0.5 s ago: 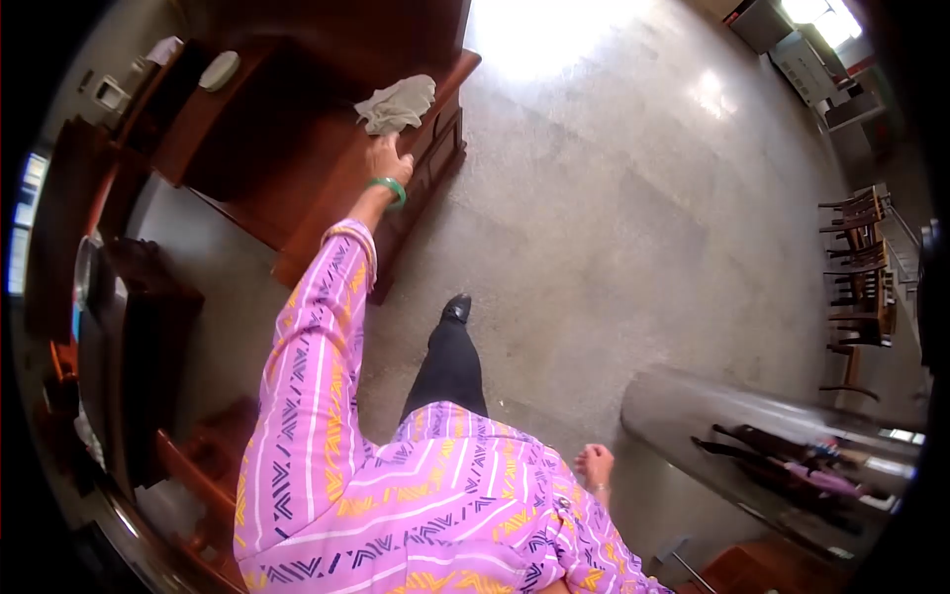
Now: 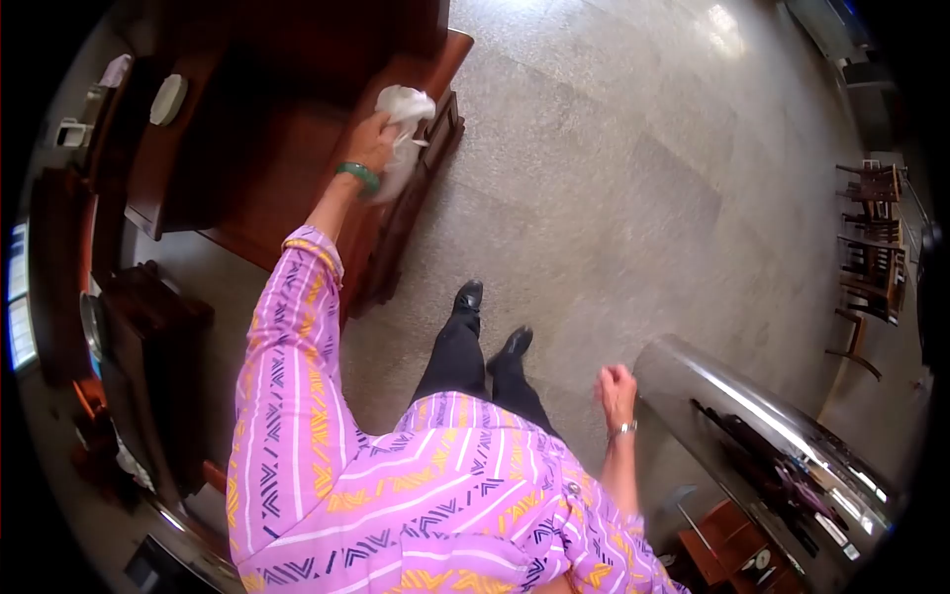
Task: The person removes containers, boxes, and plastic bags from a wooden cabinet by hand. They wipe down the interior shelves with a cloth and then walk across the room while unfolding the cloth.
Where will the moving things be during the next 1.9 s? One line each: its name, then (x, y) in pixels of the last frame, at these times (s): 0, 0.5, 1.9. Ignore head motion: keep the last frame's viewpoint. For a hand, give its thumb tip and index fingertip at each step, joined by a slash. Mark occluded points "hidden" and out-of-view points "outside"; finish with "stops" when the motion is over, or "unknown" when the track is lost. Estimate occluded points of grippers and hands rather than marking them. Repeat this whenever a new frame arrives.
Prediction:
white cleaning cloth: (401, 131) (681, 245) outside
left hand: (393, 124)/(391, 121) (692, 217)/(672, 191) outside
right hand: (603, 369)/(601, 371) (691, 214)/(695, 194) outside

